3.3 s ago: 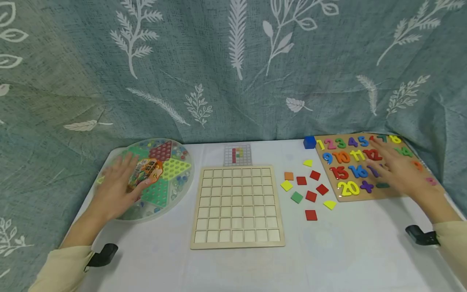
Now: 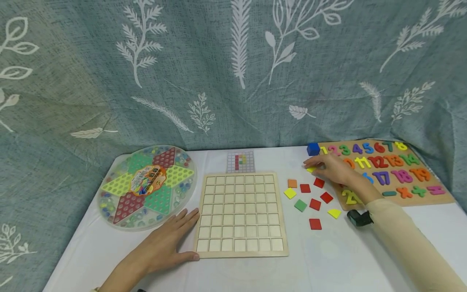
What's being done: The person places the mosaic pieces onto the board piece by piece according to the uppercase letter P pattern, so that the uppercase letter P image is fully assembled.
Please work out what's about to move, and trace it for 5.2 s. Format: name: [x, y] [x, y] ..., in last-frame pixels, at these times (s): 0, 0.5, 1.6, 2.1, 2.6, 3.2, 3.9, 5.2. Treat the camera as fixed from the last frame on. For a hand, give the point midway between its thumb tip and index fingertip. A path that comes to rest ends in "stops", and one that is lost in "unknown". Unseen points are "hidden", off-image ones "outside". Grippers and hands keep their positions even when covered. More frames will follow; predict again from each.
yellow quarter-circle tile: [311, 170] [313, 169] [314, 170] [306, 169] [295, 171] [281, 175] [266, 181] [249, 185]
right hand: [297, 168] [297, 166] [299, 162] [291, 162] [281, 164] [267, 168] [252, 173] [234, 179]

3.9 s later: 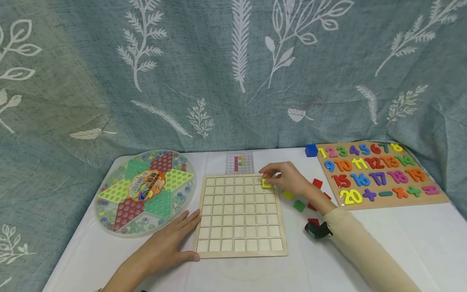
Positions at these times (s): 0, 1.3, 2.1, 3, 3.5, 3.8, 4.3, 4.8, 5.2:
yellow quarter-circle tile: [266, 184] [249, 189] stops
right hand: [252, 176] [234, 183] [235, 185] [261, 173] [274, 177] [277, 180] [276, 180] [275, 178] [274, 176]

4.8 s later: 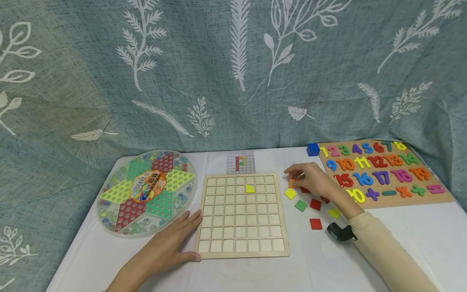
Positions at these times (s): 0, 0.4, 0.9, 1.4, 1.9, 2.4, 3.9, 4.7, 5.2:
orange square tile: [293, 183] [291, 182] [278, 180] [263, 182] [250, 186] [241, 188] stops
right hand: [276, 177] [275, 175] [261, 174] [247, 176] [235, 178] [226, 180] [225, 184] [235, 178] [258, 179]

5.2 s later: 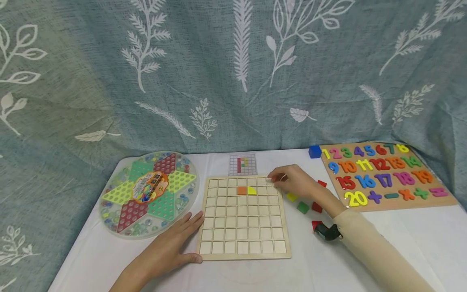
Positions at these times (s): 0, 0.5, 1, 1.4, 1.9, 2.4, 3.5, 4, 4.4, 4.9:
red square tile: [322, 184] [322, 184] [322, 184] [321, 185] [320, 183] [320, 184] [296, 175] [272, 177] [257, 179] [243, 182]
right hand: [260, 180] [281, 174] [302, 177] [305, 181] [304, 180] [304, 177] [281, 169] [258, 170] [243, 172] [229, 176]

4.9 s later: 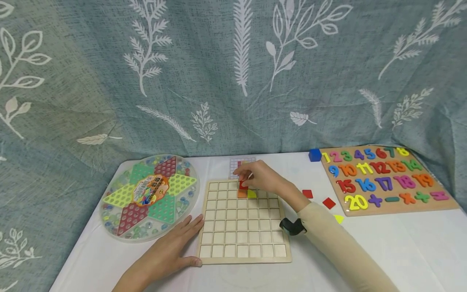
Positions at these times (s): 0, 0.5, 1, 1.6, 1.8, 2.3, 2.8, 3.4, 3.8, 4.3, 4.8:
red square tile: [243, 185] [233, 190] [230, 193] stops
right hand: [229, 179] [218, 184] [215, 187] [217, 188] [217, 188] [218, 188] [234, 182] [263, 179] [281, 183] [291, 190] [292, 190]

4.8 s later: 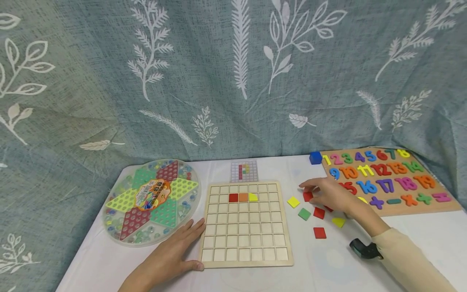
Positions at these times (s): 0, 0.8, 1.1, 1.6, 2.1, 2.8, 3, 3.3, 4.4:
red square tile: [308, 196] [303, 192] [294, 190] [278, 190] [260, 196] [238, 205] [235, 207] stops
right hand: [293, 192] [288, 185] [281, 182] [264, 182] [247, 188] [224, 198] [221, 199] stops

